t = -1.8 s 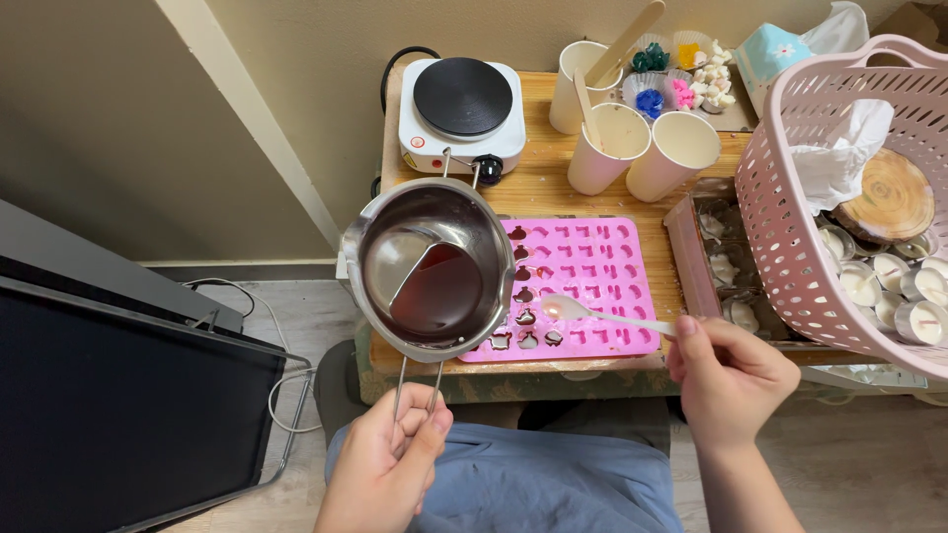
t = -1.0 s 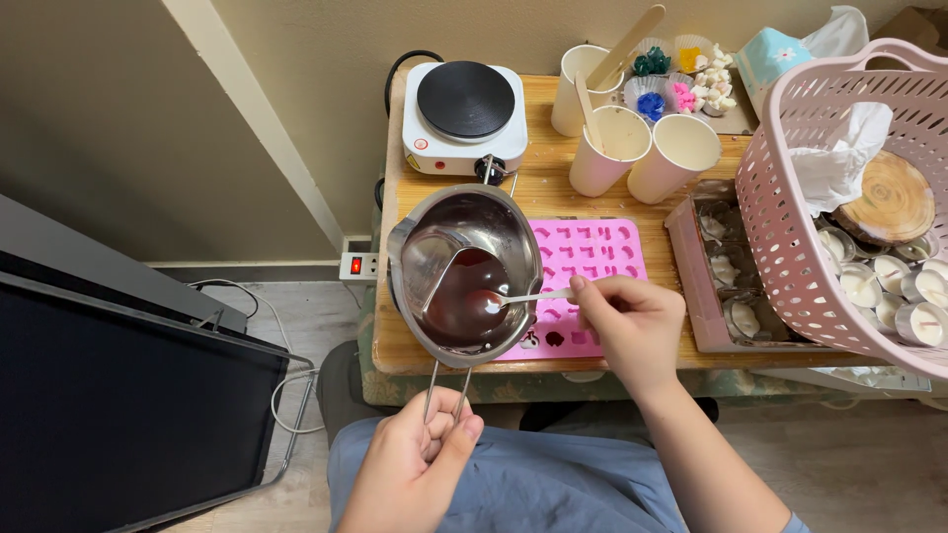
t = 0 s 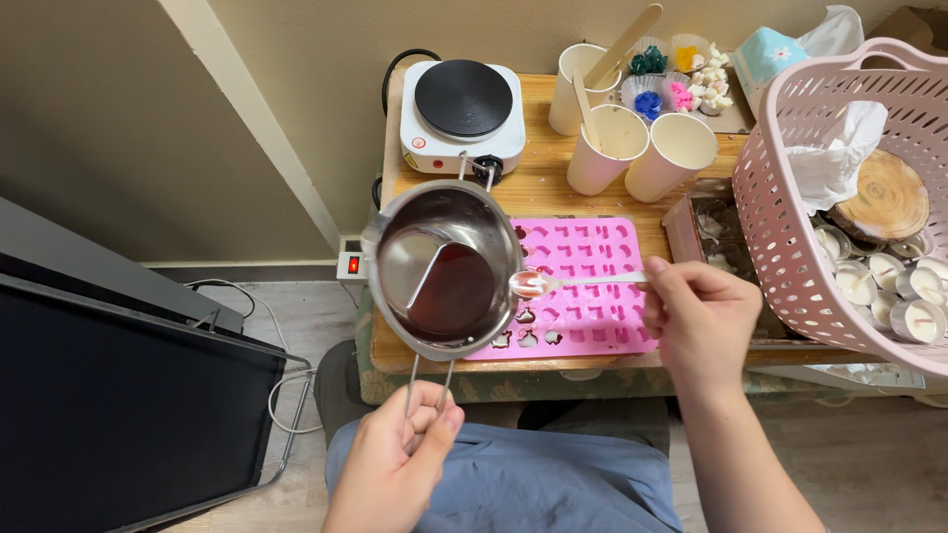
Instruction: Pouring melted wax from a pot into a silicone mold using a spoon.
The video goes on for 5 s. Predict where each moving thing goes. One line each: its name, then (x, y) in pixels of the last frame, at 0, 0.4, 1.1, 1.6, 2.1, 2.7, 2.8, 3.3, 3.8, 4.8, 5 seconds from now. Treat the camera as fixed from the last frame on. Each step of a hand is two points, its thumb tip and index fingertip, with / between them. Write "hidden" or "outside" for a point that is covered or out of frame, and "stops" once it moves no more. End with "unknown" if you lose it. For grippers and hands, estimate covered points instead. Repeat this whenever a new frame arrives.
stainless steel melting pot: (446, 269) (410, 260) (414, 261) (413, 261) (429, 262) (451, 262) (449, 260) (423, 250) (449, 258) (462, 263) (444, 259)
white plastic spoon: (587, 280) (616, 312) (607, 318) (600, 329) (617, 310) (630, 330) (637, 334) (705, 352) (531, 279) (559, 278) (591, 282)
left hand: (455, 412)/(453, 416) (429, 406)/(434, 403) (433, 406)/(435, 406) (432, 406)/(435, 405) (443, 409)/(445, 406) (453, 403)/(454, 413) (449, 403)/(449, 413) (430, 407)/(434, 415) (454, 403)/(454, 411) (467, 406)/(466, 413) (451, 404)/(451, 407)
right hand: (655, 263)/(647, 283) (684, 299)/(677, 320) (661, 315)/(666, 329) (642, 340)/(653, 346) (675, 321)/(680, 335) (697, 349)/(685, 368) (707, 355)/(695, 374) (783, 398)/(761, 407) (595, 283)/(593, 292) (625, 257)/(618, 282) (664, 263)/(656, 285)

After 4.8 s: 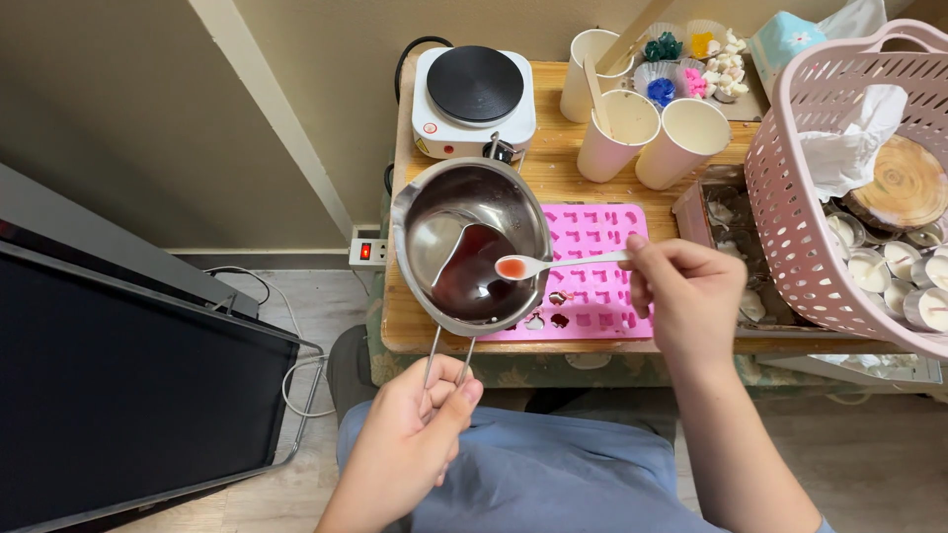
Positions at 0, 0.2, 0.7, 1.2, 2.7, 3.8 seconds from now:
stainless steel melting pot: (472, 246) (455, 241) (415, 229) (415, 229) (426, 234) (474, 248)
white plastic spoon: (569, 262) (601, 267) (616, 290) (617, 292) (605, 280) (527, 282)
left hand: (476, 385)/(475, 393) (460, 383)/(460, 387) (429, 371)/(430, 378) (426, 370)/(430, 377) (434, 375)/(437, 381) (481, 389)/(476, 397)
right hand: (636, 242)/(628, 267) (675, 248)/(666, 270) (678, 278)/(668, 301) (675, 282)/(668, 302) (653, 295)/(664, 305) (581, 265)/(576, 287)

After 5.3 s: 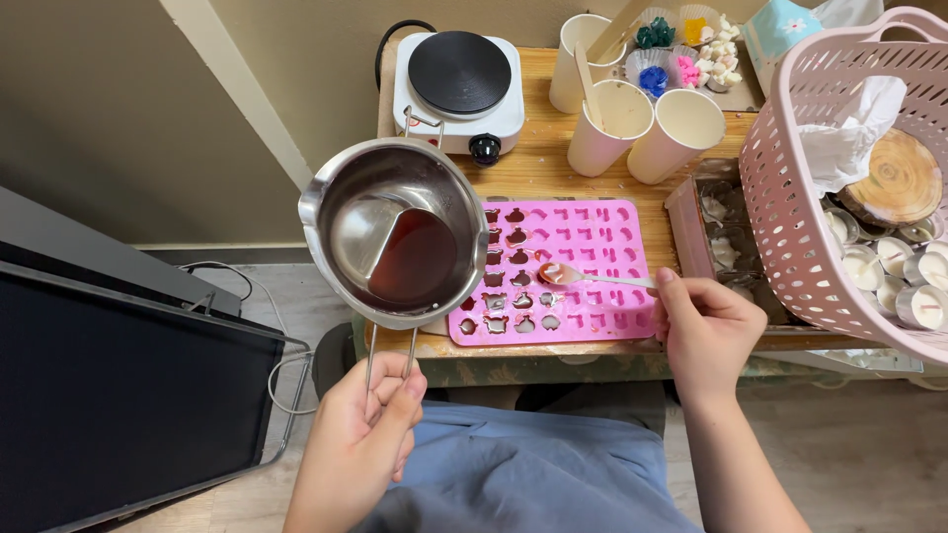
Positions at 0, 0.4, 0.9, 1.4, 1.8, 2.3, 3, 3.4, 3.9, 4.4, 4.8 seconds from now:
stainless steel melting pot: (397, 231) (397, 232) (393, 232) (401, 235) (444, 238) (464, 242) (450, 239) (419, 233) stops
white plastic spoon: (603, 278) (604, 278) (602, 277) (613, 263) (561, 254) (527, 265) (578, 251) (605, 251) (603, 256) (601, 256) (594, 258)
left hand: (419, 383)/(421, 386) (419, 383)/(421, 388) (416, 382)/(419, 387) (421, 384)/(423, 389) (455, 383)/(455, 389) (472, 386)/(469, 394) (461, 381)/(461, 389) (438, 381)/(438, 386) stops
right hand: (664, 271)/(656, 294) (667, 272)/(660, 292) (662, 275)/(657, 291) (685, 261)/(672, 286) (634, 250)/(624, 269) (580, 252)/(575, 272) (645, 237)/(634, 260) (674, 243)/(664, 262) (666, 246)/(657, 264) (654, 252)/(653, 262) (640, 262)/(647, 277)

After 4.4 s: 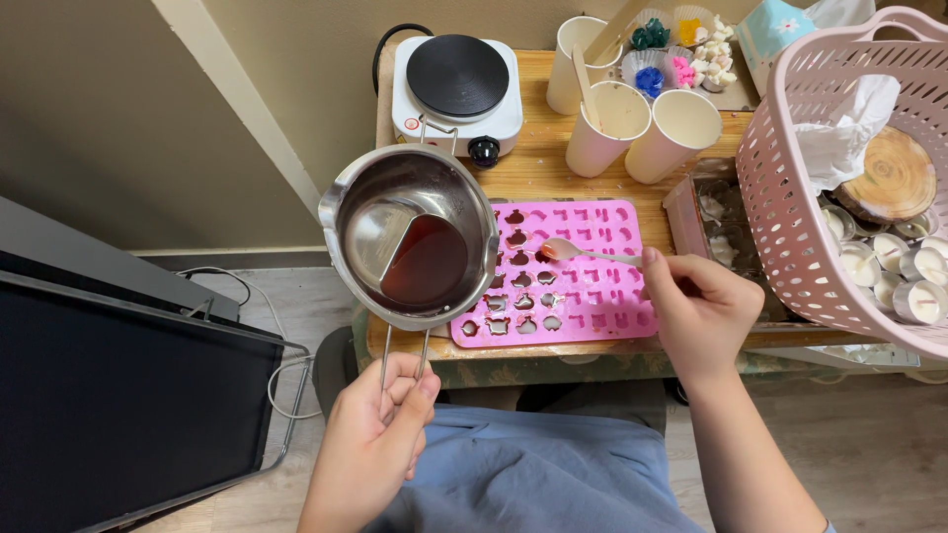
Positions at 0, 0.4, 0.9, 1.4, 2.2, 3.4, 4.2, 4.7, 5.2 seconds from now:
stainless steel melting pot: (412, 235) (411, 235) (401, 235) (367, 229) (394, 235) (434, 240) (381, 229) stops
white plastic spoon: (598, 256) (591, 259) (598, 244) (592, 239) (585, 224) (511, 252) (571, 230) (578, 232) (580, 231)
left hand: (432, 382)/(433, 387) (430, 382)/(432, 387) (423, 384)/(425, 389) (395, 378)/(403, 383) (415, 383)/(420, 386) (450, 383)/(451, 388) (410, 369)/(416, 378) stops
right hand: (650, 252)/(650, 262) (637, 262)/(643, 277) (664, 247)/(648, 268) (656, 239)/(642, 261) (661, 223)/(644, 241) (567, 226)/(561, 247) (632, 212)/(621, 232) (635, 219)/(625, 236) (634, 221)/(627, 238)

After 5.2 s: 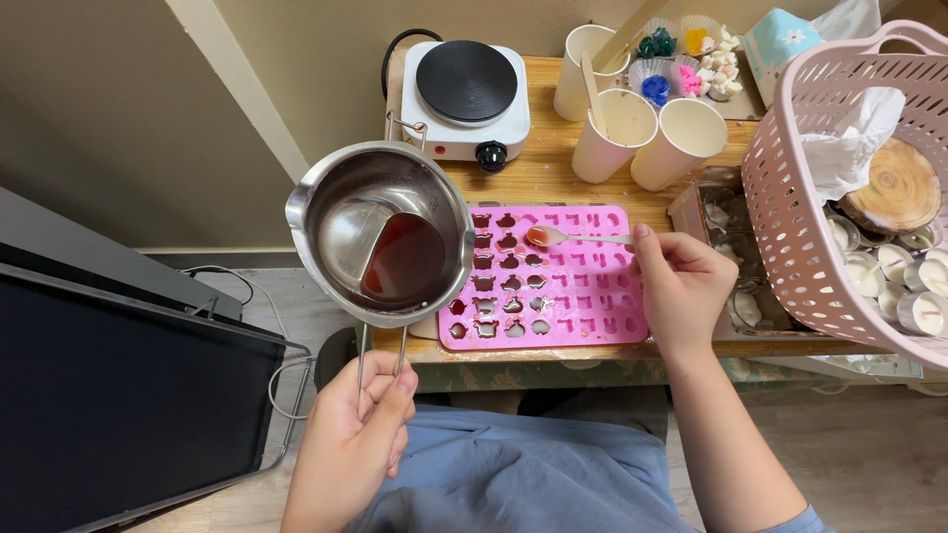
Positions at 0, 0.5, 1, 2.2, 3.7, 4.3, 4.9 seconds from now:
stainless steel melting pot: (384, 232) (382, 233) (386, 234) (386, 235) (385, 237) (400, 240) (444, 248)
white plastic spoon: (585, 238) (582, 236) (570, 242) (576, 248) (587, 256) (583, 232) (511, 259)
left hand: (410, 375)/(415, 381) (409, 377)/(414, 383) (410, 379)/(417, 382) (409, 378)/(416, 383) (408, 379)/(415, 385) (422, 385)/(423, 388) (457, 391)/(454, 397)
right hand: (640, 230)/(633, 247) (631, 233)/(633, 244) (609, 247)/(617, 260) (608, 251)/(619, 265) (624, 255)/(637, 272) (645, 236)/(647, 260) (557, 250)/(560, 264)

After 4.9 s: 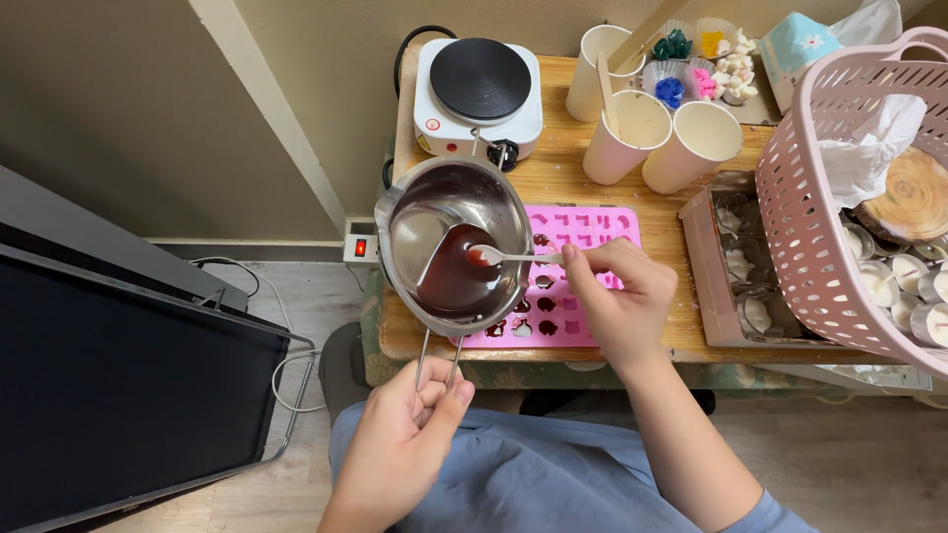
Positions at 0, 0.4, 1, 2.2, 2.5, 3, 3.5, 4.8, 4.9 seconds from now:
stainless steel melting pot: (456, 244) (458, 245) (435, 240) (407, 234) (408, 235) (411, 237) (412, 236) (453, 244) (453, 244)
white plastic spoon: (523, 258) (520, 258) (558, 240) (590, 223) (591, 219) (582, 224) (579, 226) (527, 258) (525, 258)
left hand: (466, 388)/(463, 393) (467, 389)/(464, 397) (452, 383)/(452, 388) (430, 378)/(431, 384) (429, 380)/(432, 383) (432, 381)/(433, 386) (431, 380)/(434, 385) (466, 387)/(463, 392) (466, 387)/(463, 392)
right hand: (569, 249)/(572, 264) (576, 238)/(572, 261) (625, 223)/(617, 245) (645, 213)/(638, 228) (643, 210)/(638, 222) (617, 220)/(628, 235) (610, 232)/(618, 241) (571, 253)/(578, 266) (568, 252)/(575, 262)

